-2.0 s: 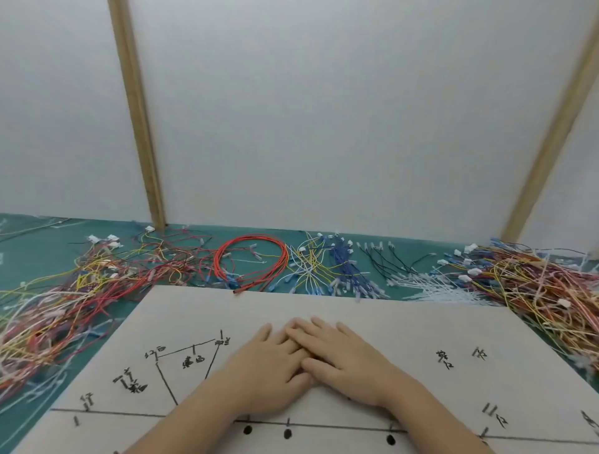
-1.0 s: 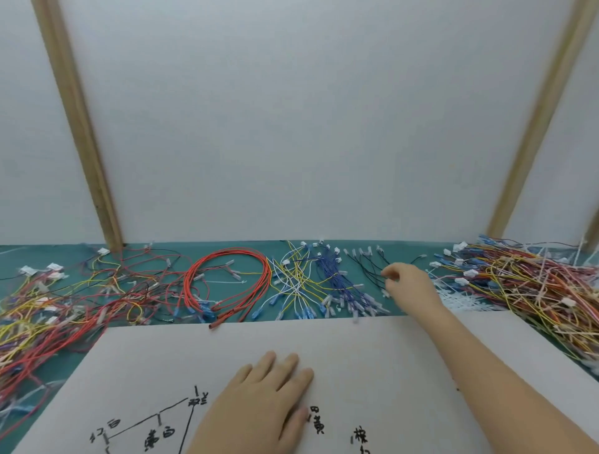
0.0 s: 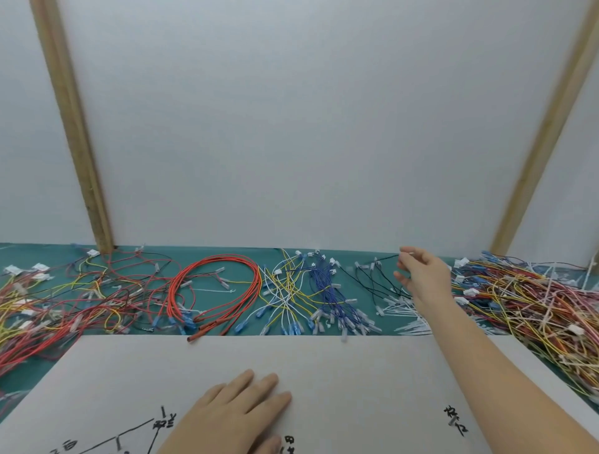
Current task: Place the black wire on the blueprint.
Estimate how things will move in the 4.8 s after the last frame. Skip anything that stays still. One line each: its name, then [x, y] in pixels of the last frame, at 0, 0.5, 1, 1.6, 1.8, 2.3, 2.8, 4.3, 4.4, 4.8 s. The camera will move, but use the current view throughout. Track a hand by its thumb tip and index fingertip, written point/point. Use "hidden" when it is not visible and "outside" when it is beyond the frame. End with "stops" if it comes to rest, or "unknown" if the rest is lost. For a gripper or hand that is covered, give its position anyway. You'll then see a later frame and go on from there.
black wire with clear terminals: [376, 261] [336, 267] [277, 310] [291, 309] [295, 314] [288, 350] outside outside outside outside
left hand: [285, 399]/[291, 417] [272, 374]/[281, 331] [221, 331]/[240, 315] [215, 332]/[242, 326] [225, 334]/[249, 342] [253, 383]/[268, 388] outside unknown
right hand: [399, 256]/[397, 250] [380, 262]/[376, 251] [332, 312]/[327, 299] [353, 302]/[342, 300] [357, 300]/[348, 300] [330, 311]/[329, 311] [196, 392]/[200, 381] [178, 449]/[176, 448] [180, 448]/[177, 448] [216, 402]/[197, 410]

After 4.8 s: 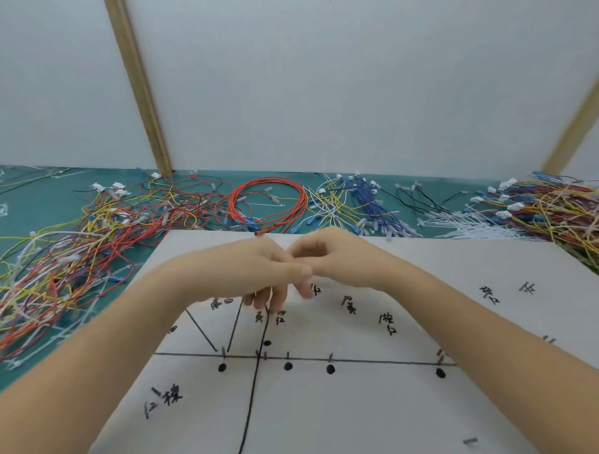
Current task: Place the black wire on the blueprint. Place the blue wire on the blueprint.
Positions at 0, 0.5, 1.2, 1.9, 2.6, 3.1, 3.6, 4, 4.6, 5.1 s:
blue double wire with white connector: hidden hidden [406, 147] [279, 257] [292, 298] [322, 293] [311, 272] [339, 245] [345, 212] [312, 261]
left hand: [318, 272]/[310, 300] [300, 267]/[312, 271] [300, 265]/[311, 268] [284, 224]/[296, 215] [310, 257]/[330, 238] [313, 224]/[318, 229] [319, 227]/[323, 231] [325, 246]/[320, 255] [323, 256]/[313, 268] [316, 197]/[333, 200]
right hand: [291, 266]/[278, 270] [372, 203]/[383, 195] [405, 159]/[405, 158] [298, 272]/[296, 275] [334, 212]/[334, 198] [310, 204]/[303, 190] [340, 180]/[339, 170] [376, 169]/[377, 162] [399, 136]/[401, 131] [336, 157]/[344, 152]

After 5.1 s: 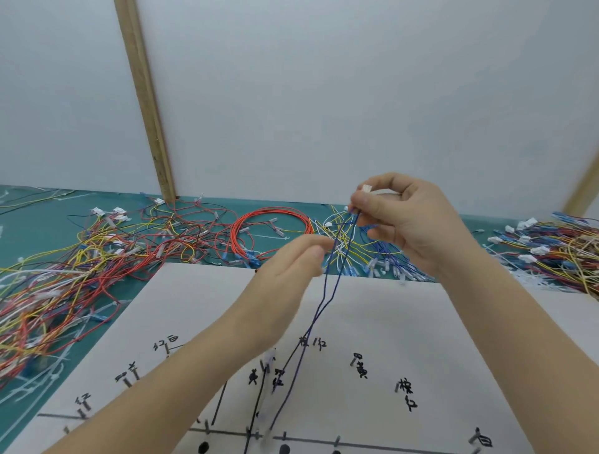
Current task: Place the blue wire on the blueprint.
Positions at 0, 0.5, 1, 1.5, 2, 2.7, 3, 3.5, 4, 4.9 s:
blue double wire with white connector: [318, 312] [312, 334] [284, 299] [222, 400] [233, 392] [254, 391] [255, 391] [227, 377] [228, 402] [222, 423]
left hand: [325, 240]/[344, 244] [331, 271]/[342, 273] [310, 246]/[314, 255] [207, 369]/[211, 394] [231, 378]/[223, 394] [251, 380]/[244, 394] [251, 375]/[247, 388] [203, 372]/[216, 391] [207, 389]/[217, 385] [205, 421]/[210, 407]
right hand: [349, 195]/[358, 191] [349, 219]/[336, 216] [351, 197]/[348, 194] [253, 290]/[244, 288] [269, 281]/[261, 281] [273, 281]/[265, 278] [274, 281]/[266, 278] [255, 292]/[246, 289] [245, 308]/[235, 302] [237, 341]/[217, 338]

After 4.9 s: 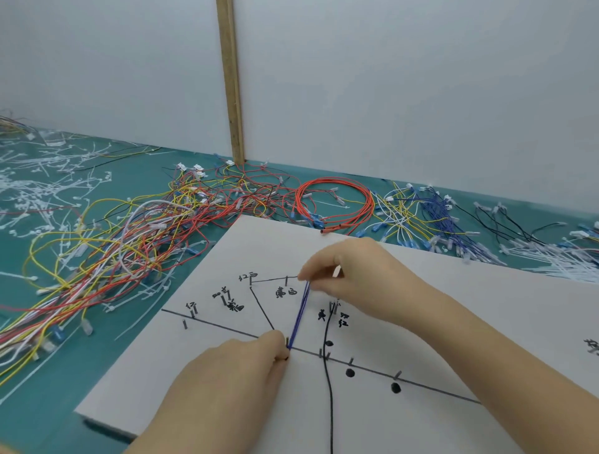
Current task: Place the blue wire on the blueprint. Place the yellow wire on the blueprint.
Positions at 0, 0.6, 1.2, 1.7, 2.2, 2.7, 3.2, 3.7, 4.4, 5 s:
blue double wire with white connector: [289, 348] [289, 347] [283, 352] [271, 336] [268, 337] [267, 339] [267, 341] [283, 347] stops
left hand: [287, 336]/[288, 329] [286, 335]/[289, 320] outside [228, 282]/[231, 281] [230, 291]/[232, 285] [225, 290]/[234, 294] [302, 232]/[318, 243] [303, 236]/[320, 244] [284, 223]/[301, 220] [284, 224]/[301, 222]
right hand: [311, 282]/[294, 277] [312, 269]/[294, 275] [297, 326]/[271, 328] [275, 325]/[261, 329] [289, 336]/[275, 358] [294, 331]/[266, 335] [277, 333]/[258, 333] [411, 220]/[395, 222] [391, 233]/[373, 236] [429, 162]/[425, 155]

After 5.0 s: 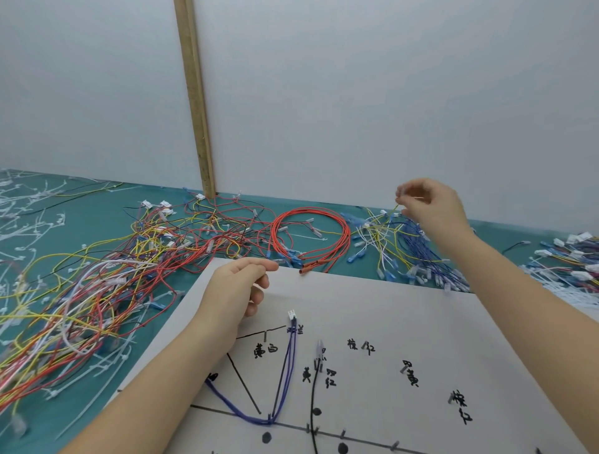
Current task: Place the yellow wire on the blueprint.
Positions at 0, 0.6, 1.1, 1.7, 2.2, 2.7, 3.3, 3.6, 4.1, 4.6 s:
yellow and white wire with blue terminals: hidden hidden [364, 238] [370, 163] [336, 196] [331, 244] [257, 263] [342, 259] [343, 287] [342, 296]
left hand: [259, 270]/[278, 268] [260, 273]/[280, 271] [262, 274]/[282, 272] [263, 276]/[283, 272] [262, 275]/[282, 274] [264, 275]/[283, 273] [250, 225]/[270, 217] [368, 201]/[380, 208] [363, 234]/[373, 239] [373, 243]/[371, 254]
right hand: [401, 196]/[397, 190] [362, 234]/[362, 241] [362, 228]/[366, 237] [381, 196]/[376, 190] [375, 209]/[370, 203] [364, 219]/[360, 208] [304, 306]/[296, 297] [357, 157]/[344, 151] [363, 212]/[358, 208] [368, 209]/[364, 210]

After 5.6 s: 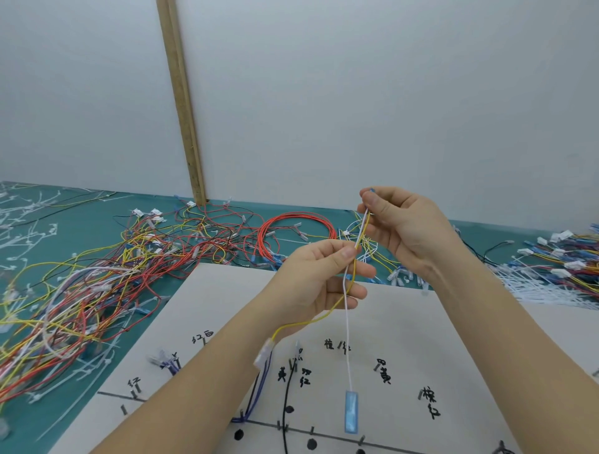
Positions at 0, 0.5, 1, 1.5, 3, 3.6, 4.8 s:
yellow and white wire with blue terminals: [346, 292] [321, 300] [257, 343] [238, 395] [244, 414] [234, 432] [233, 423]
left hand: [357, 249]/[363, 255] [341, 254]/[345, 244] [273, 310]/[271, 332] [234, 355]/[235, 349] [260, 394]/[234, 400] [227, 398]/[235, 390] [146, 391]/[154, 398]
right hand: [360, 195]/[359, 195] [344, 207]/[339, 198] [288, 233]/[291, 222] [253, 306]/[244, 297] [245, 354]/[224, 343] [246, 398]/[210, 411] [228, 421]/[224, 425]

